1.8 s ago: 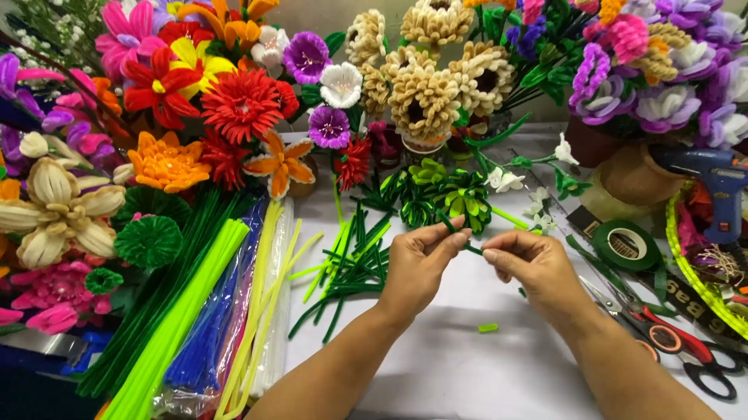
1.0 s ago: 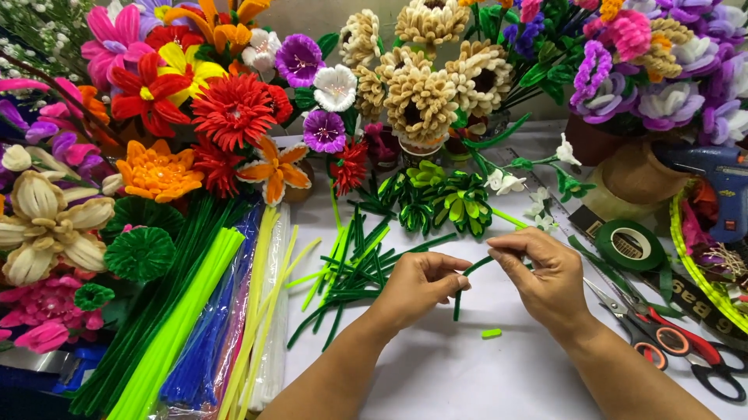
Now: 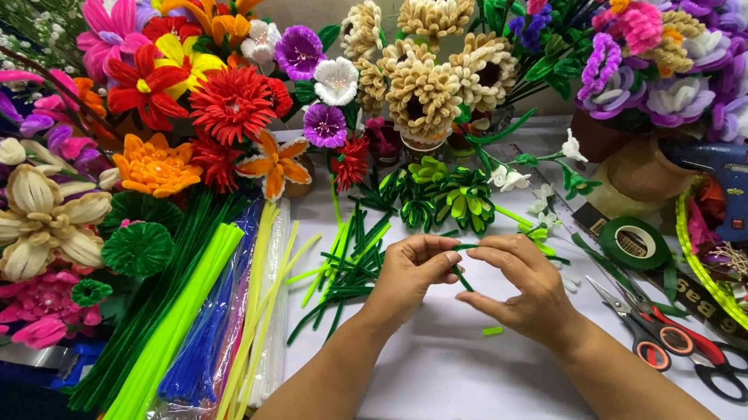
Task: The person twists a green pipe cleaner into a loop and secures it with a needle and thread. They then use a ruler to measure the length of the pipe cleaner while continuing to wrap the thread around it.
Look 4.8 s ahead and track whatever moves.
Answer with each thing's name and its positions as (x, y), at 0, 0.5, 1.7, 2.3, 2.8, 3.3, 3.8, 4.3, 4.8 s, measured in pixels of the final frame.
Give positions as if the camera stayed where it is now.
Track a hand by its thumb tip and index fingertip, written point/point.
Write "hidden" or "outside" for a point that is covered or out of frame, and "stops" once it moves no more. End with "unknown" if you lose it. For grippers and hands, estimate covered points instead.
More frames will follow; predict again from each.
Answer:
left hand: (458, 255)/(459, 246) (460, 261)/(462, 248) (460, 259)/(470, 246) (461, 254)/(462, 247) (465, 257)/(465, 258) (456, 251)/(454, 248) (457, 252)/(453, 250) (467, 256)/(463, 254) (456, 257)/(450, 262)
right hand: (456, 294)/(472, 251) (478, 266)/(475, 250) (482, 267)/(481, 261) (479, 266)/(480, 262) (474, 266)/(477, 262) (467, 267)/(470, 256) (466, 266)/(467, 252) (475, 252)/(472, 249) (473, 266)/(470, 269)

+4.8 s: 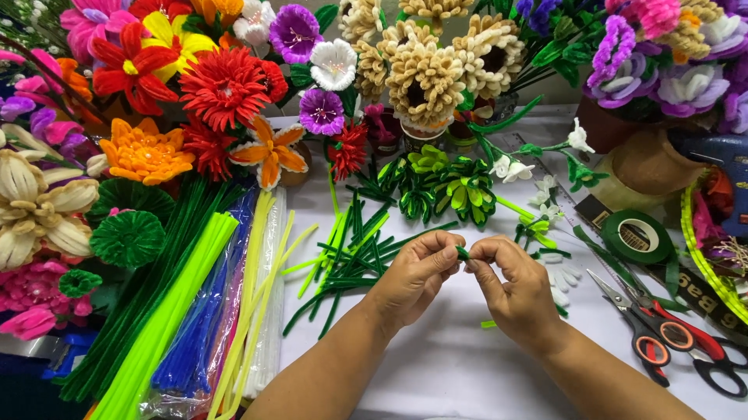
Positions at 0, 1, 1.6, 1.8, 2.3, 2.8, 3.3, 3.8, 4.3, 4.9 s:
left hand: (457, 250)/(451, 256) (462, 248)/(459, 253) (466, 251)/(463, 258) (463, 251)/(461, 259) (457, 243)/(455, 252) (457, 239)/(455, 247) (455, 237)/(451, 243) (452, 237)/(450, 244) (463, 249)/(460, 251) (468, 260)/(463, 251)
right hand: (474, 260)/(471, 263) (473, 255)/(468, 259) (474, 250)/(469, 254) (478, 262)/(469, 264) (469, 252)/(467, 253) (460, 266)/(460, 256) (464, 266)/(461, 256) (462, 265)/(456, 258) (465, 258)/(459, 258) (469, 255)/(464, 257)

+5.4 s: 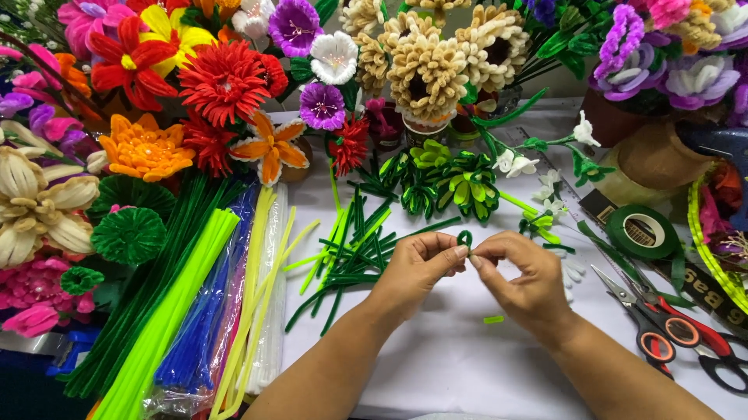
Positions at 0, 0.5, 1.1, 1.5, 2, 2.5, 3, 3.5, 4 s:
dark green pipe cleaner: (465, 243) (469, 278) (466, 280) (469, 269) (469, 267) (468, 270) (471, 267) (471, 262) (461, 275)
left hand: (467, 249)/(466, 250) (467, 288)/(467, 284) (467, 287)/(467, 282) (466, 276)/(468, 271) (462, 274)/(467, 269) (461, 277)/(452, 245) (465, 266)/(471, 261) (466, 266)/(469, 278) (473, 285)/(463, 283)
right hand: (471, 256)/(467, 256) (474, 278)/(463, 271) (474, 274)/(464, 274) (478, 267)/(469, 264) (479, 269)/(469, 264) (478, 270)/(469, 261) (482, 266)/(476, 257) (475, 265)/(474, 251) (477, 273)/(471, 266)

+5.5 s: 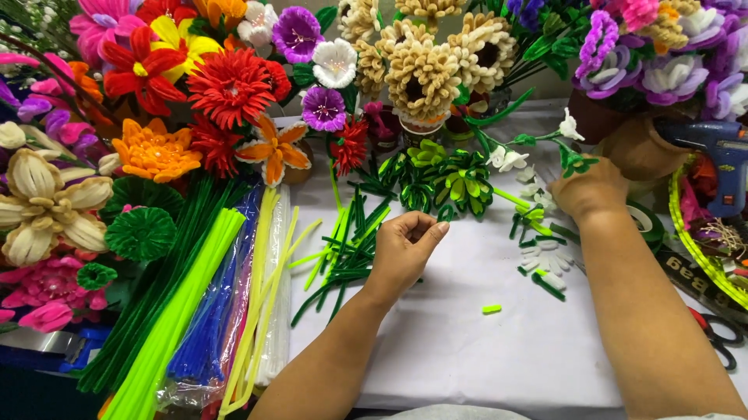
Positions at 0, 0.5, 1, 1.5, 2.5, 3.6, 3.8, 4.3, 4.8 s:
dark green pipe cleaner: (444, 216) (444, 216) (445, 215) (442, 216) (408, 197) (469, 204) (440, 223) stops
clear plastic ruler: (549, 181) (560, 195) (572, 210) (583, 225) (446, 246) (480, 247) (503, 249) (529, 268) (539, 264)
left hand: (447, 225)/(440, 238) (446, 226)/(439, 235) (447, 226)/(440, 234) (445, 225)/(439, 233) (414, 201)/(417, 209) (415, 216)/(372, 173) (410, 214)/(393, 193) (406, 213)/(419, 200) (435, 220)/(445, 221)
right hand: (554, 185)/(570, 184) (609, 186)/(594, 161) (571, 170)/(571, 124) (550, 176)/(531, 189) (493, 258)/(481, 245) (474, 205)/(465, 207) (444, 226)/(440, 215) (453, 227)/(453, 226) (451, 228)/(448, 235)

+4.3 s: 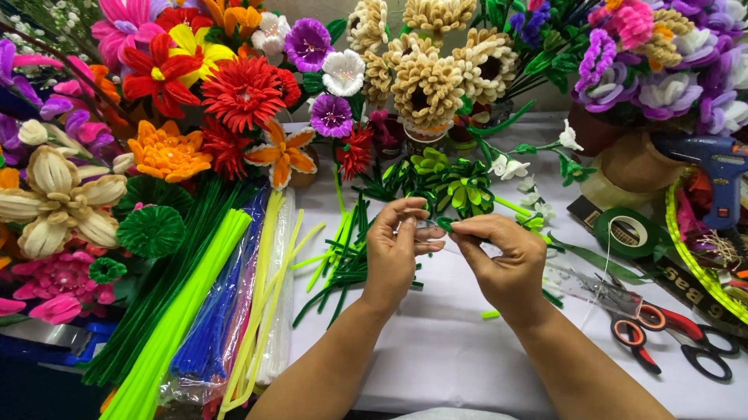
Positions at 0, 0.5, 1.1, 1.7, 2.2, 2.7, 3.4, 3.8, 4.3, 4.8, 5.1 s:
dark green pipe cleaner: (445, 224) (445, 224) (447, 227) (447, 226) (448, 228) (450, 227) (446, 227) (500, 214) (559, 216) (447, 239) (450, 227)
clear plastic ruler: (526, 268) (533, 267) (541, 266) (538, 269) (538, 275) (537, 272) (546, 274) (522, 264) (516, 260) (550, 245) (557, 253)
left hand: (408, 216)/(422, 204) (437, 223)/(446, 225) (434, 223)/(440, 230) (432, 220)/(445, 229) (433, 221)/(445, 233) (438, 225)/(451, 231) (449, 236)/(450, 218) (434, 228)/(445, 221) (426, 227)/(438, 220) (440, 235)/(451, 215) (442, 235)/(459, 217)
right hand: (453, 230)/(454, 229) (452, 231)/(449, 237) (461, 230)/(451, 232) (456, 231)/(452, 236) (457, 231)/(453, 238) (460, 226)/(455, 226) (461, 226)/(456, 231) (511, 216)/(509, 217) (569, 219)/(567, 219) (462, 238)/(454, 237) (462, 228)/(460, 230)

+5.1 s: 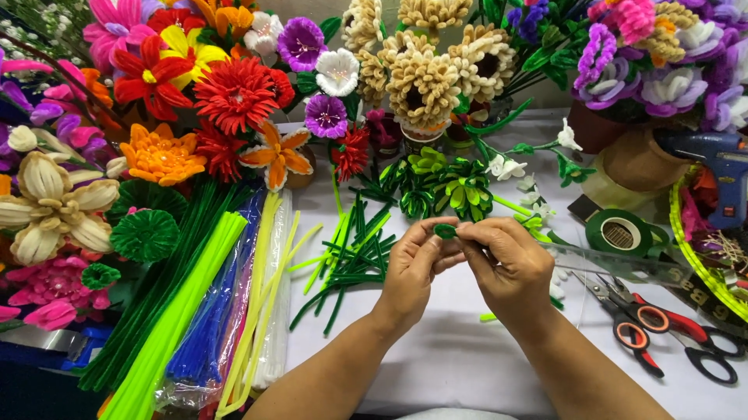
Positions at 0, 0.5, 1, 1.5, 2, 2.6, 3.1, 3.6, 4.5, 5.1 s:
dark green pipe cleaner: (446, 231) (540, 253) (412, 364) (552, 176) (547, 180) (448, 236) stops
clear plastic ruler: (556, 255) (456, 266) (426, 372) (537, 225) (549, 235) (556, 255) (548, 257) (551, 255) (555, 258) (556, 259)
left hand: (439, 238)/(456, 219) (325, 199)/(325, 183) (481, 269)/(496, 265) (368, 195)/(429, 207) (426, 220)/(436, 215) (447, 240)/(468, 230) (437, 235)/(464, 232) (440, 236)/(465, 233) (439, 243)/(465, 243) (440, 237)/(464, 239)
right hand: (459, 231)/(456, 234) (555, 255)/(550, 251) (434, 368)/(430, 360) (568, 182)/(566, 189) (557, 189)/(561, 191) (462, 237)/(461, 240) (455, 239)/(455, 241) (452, 244)/(454, 234) (463, 241)/(461, 243) (461, 244)/(456, 244)

